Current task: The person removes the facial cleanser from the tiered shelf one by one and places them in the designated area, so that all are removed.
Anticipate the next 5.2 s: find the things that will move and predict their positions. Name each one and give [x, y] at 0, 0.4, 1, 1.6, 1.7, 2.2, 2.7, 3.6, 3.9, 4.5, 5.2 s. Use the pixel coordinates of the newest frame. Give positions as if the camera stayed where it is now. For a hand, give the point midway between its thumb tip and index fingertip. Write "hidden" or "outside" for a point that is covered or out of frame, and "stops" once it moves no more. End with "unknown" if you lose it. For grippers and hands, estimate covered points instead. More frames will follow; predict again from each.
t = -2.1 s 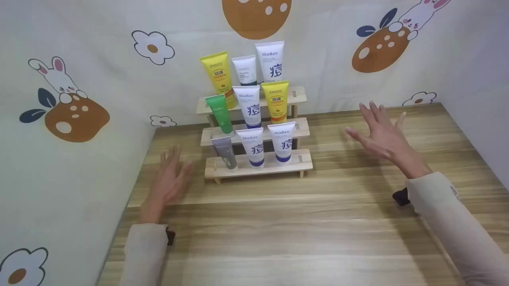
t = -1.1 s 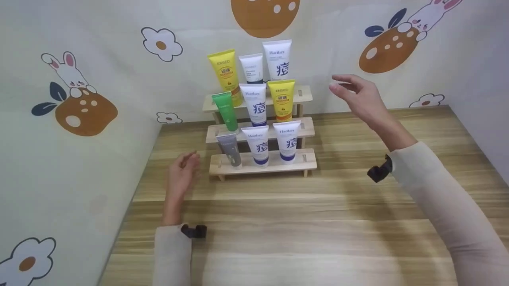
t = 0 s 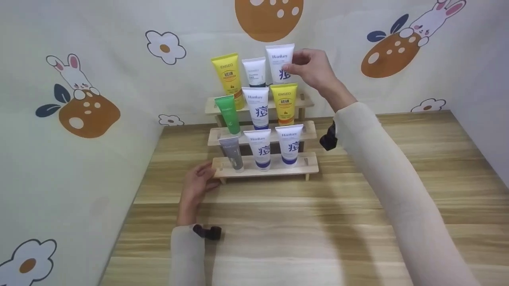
white tube with blue band: [282, 69] [295, 69] [328, 71] [340, 102] [339, 109] [338, 129] [335, 138] [337, 140] [338, 145] stops
right hand: [282, 63] [295, 59] [329, 58] [340, 88] [339, 94] [337, 114] [333, 124] [338, 124] [333, 105] [303, 70] [269, 59]

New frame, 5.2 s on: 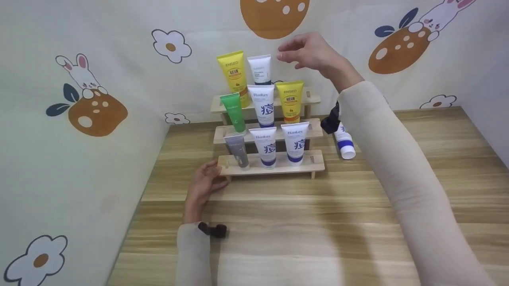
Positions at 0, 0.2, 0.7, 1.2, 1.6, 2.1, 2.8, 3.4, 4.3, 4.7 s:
white and dark green tube: [261, 72] [261, 72] [261, 73] [270, 70] [297, 65] [333, 64] [359, 88] [364, 116] [367, 135] [368, 136]
right hand: [275, 57] [269, 59] [262, 69] [269, 63] [295, 54] [334, 49] [357, 73] [364, 101] [365, 124] [367, 126]

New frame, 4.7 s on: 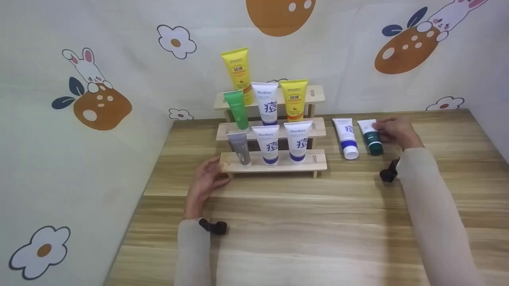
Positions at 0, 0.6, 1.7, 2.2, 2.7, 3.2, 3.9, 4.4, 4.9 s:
yellow tube with orange band: [239, 75] [239, 75] [239, 75] [239, 75] [239, 75] [240, 76] [270, 61] [313, 57] [358, 63]
right hand: [372, 127] [363, 86] [290, 48] [255, 52] [242, 57] [238, 63] [270, 45] [315, 36] [363, 41]

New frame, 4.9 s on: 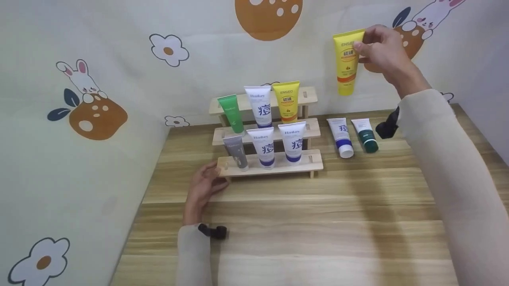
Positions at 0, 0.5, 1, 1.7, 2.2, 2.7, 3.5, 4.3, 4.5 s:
yellow tube with orange band: [347, 64] [377, 83] [386, 100] [389, 126] [386, 129] stops
right hand: [351, 42] [380, 63] [390, 80] [391, 109] [390, 115] [387, 117] unknown

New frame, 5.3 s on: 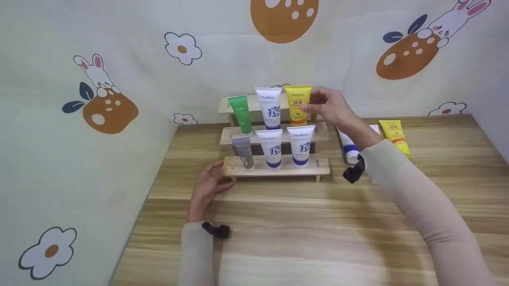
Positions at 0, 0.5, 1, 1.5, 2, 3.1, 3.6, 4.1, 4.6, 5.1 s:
yellow tube with orange band: [298, 107] [314, 107] [348, 107] [388, 107] [412, 111] [419, 132] [417, 136] stops
right hand: [299, 104] [315, 101] [348, 97] [388, 95] [414, 98] [422, 119] [419, 123] unknown

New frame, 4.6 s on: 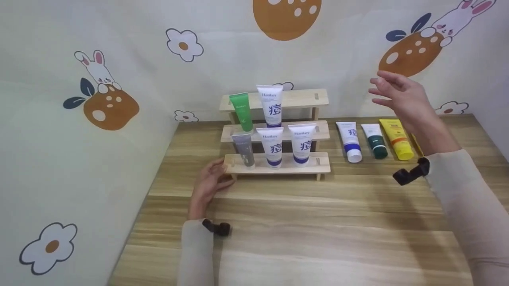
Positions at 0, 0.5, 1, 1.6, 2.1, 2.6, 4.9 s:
white tube with blue band: [271, 106] [271, 106] [271, 106] [272, 107] [274, 107] [307, 95] [447, 134]
right hand: [373, 80] [318, 88] [284, 97] [273, 108] [274, 106] [307, 89] [451, 124]

